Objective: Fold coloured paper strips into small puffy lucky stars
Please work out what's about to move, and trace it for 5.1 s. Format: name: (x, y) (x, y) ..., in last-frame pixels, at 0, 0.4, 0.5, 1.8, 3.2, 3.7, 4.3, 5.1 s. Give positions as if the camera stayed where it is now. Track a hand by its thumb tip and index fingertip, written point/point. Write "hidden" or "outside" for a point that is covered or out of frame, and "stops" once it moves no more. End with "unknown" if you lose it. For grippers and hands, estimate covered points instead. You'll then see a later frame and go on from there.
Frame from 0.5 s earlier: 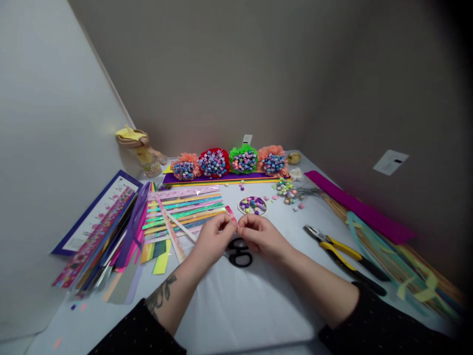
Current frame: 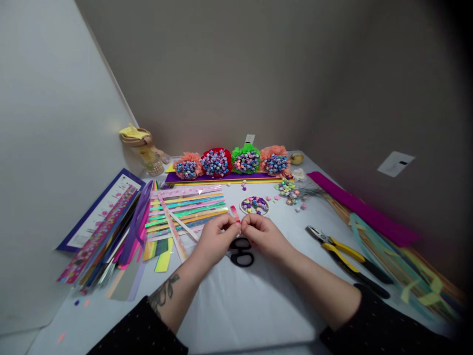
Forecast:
pink patterned paper strip: (236, 216) (239, 217) (239, 217) (235, 221) (233, 225) (233, 225) (228, 224) hidden
pack of shiny metallic strips: (101, 239) (101, 239) (101, 239) (101, 239) (177, 210) (167, 211) stops
purple cartoon booklet of star paper: (100, 210) (100, 210) (100, 210) (100, 210) (100, 210) (104, 217) (147, 209) (207, 198)
clear plastic sleeve: (100, 210) (100, 210) (100, 210) (100, 210) (100, 210) (104, 217) (147, 209) (207, 198)
left hand: (242, 226)/(238, 234) (238, 222)/(238, 231) (236, 222)/(238, 231) (196, 217)/(198, 218) (157, 240)/(156, 240) (96, 256)/(94, 245) (160, 267)/(159, 272) (204, 201)/(226, 200)
right hand: (241, 228)/(245, 232) (241, 227)/(245, 230) (240, 226)/(244, 230) (237, 235)/(242, 236) (236, 238)/(240, 240) (236, 238)/(240, 240) (233, 229)/(237, 234) (242, 231)/(237, 210)

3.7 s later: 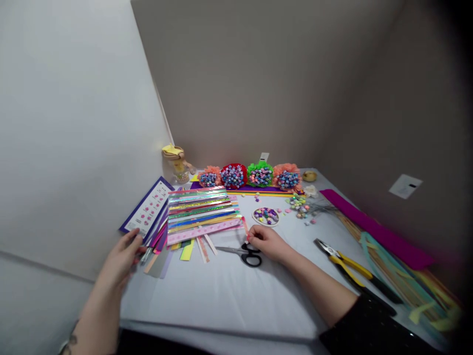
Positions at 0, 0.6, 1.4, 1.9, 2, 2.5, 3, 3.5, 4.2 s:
purple cartoon booklet of star paper: (148, 210) (184, 205) (226, 202) (226, 207) (223, 210) (210, 207) (214, 204) (224, 207) (219, 208)
clear plastic sleeve: (148, 210) (184, 205) (226, 202) (226, 207) (223, 210) (210, 207) (214, 204) (224, 207) (219, 208)
left hand: (143, 238)/(140, 231) (191, 248)/(189, 251) (223, 204)/(241, 206) (214, 206)/(240, 203) (214, 209)/(238, 204) (208, 210)/(223, 199) (216, 228)/(235, 208) (222, 210)/(227, 207) (214, 204)/(217, 202)
right hand: (247, 239)/(251, 242) (245, 230)/(248, 235) (253, 230)/(250, 214) (251, 239)/(250, 243) (249, 241)/(249, 245) (248, 239)/(244, 233) (250, 237)/(250, 241) (257, 232)/(253, 234) (249, 246)/(237, 238)

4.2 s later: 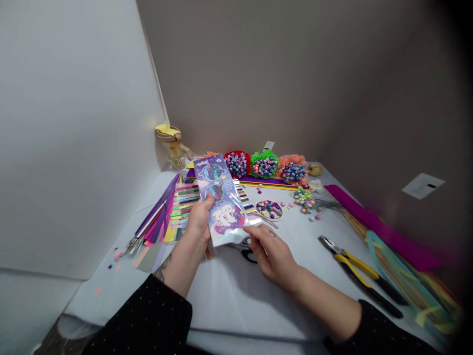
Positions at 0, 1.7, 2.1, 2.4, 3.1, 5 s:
purple cartoon booklet of star paper: (221, 199) (228, 209) (229, 208) (230, 209) (229, 208) (241, 197)
clear plastic sleeve: (221, 199) (229, 209) (230, 208) (230, 209) (229, 208) (222, 213)
left hand: (215, 195)/(218, 192) (222, 196)/(233, 198) (220, 194)/(240, 199) (218, 194)/(241, 201) (213, 195)/(231, 194) (224, 195)/(230, 194)
right hand: (255, 244)/(243, 235) (254, 235)/(251, 233) (257, 234)/(251, 234) (254, 237)/(249, 233) (261, 233)/(253, 232) (273, 209)/(273, 200)

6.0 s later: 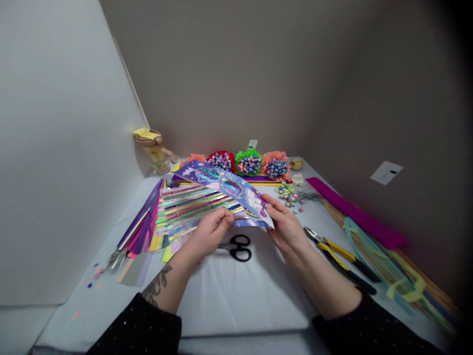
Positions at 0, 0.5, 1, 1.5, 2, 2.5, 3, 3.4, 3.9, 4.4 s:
purple cartoon booklet of star paper: (228, 190) (248, 172) (230, 204) (225, 209) (232, 208) (226, 209) (223, 213) (219, 216) (212, 208) (218, 215)
blue starry paper strips: (248, 223) (218, 203) (192, 224) (208, 229) (205, 216) (207, 223) (211, 233) (219, 233) (234, 239) (268, 224)
left hand: (233, 217)/(231, 226) (220, 212)/(217, 202) (192, 203)/(188, 186) (204, 207)/(202, 204) (207, 200)/(206, 198) (203, 206)/(200, 201) (205, 211)/(200, 204) (222, 218)/(216, 206) (237, 218)/(231, 204) (244, 263)/(235, 220)
right hand: (264, 205)/(264, 198) (279, 198)/(282, 189) (254, 213)/(256, 199) (250, 215)/(251, 203) (250, 215)/(252, 204) (248, 222)/(247, 209) (248, 216)/(251, 214) (239, 229)/(241, 234) (233, 232)/(239, 237) (277, 202)/(285, 210)

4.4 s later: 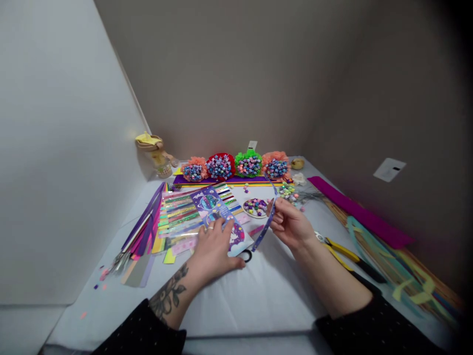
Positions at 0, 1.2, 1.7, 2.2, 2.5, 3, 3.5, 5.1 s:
purple cartoon booklet of star paper: (218, 217) (218, 217) (218, 220) (223, 224) (221, 224) (211, 249) (200, 232) (182, 157)
blue starry paper strips: (266, 225) (252, 242) (231, 227) hidden hidden hidden hidden hidden
left hand: (244, 264)/(235, 222) (184, 161)/(202, 168) (187, 168)/(205, 179) unknown
right hand: (274, 203)/(283, 210) (240, 232)/(247, 232) (221, 218)/(228, 218) (250, 224)/(251, 224) (241, 230)/(246, 232) (247, 252)/(252, 252) (235, 246)/(237, 232) (185, 143)/(188, 146)

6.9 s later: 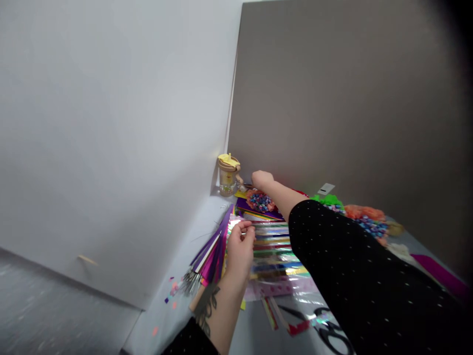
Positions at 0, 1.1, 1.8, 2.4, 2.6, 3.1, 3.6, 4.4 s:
pink patterned paper strip: (301, 327) (301, 327) (301, 327) (301, 327) (306, 309) (332, 292) (327, 282) (321, 275)
left hand: (253, 229)/(251, 224) (252, 229)/(251, 225) (256, 229)/(254, 225) (310, 284)/(310, 290) (320, 280)/(321, 288) (344, 308)/(341, 293) (332, 290)/(328, 283) (329, 290)/(327, 282)

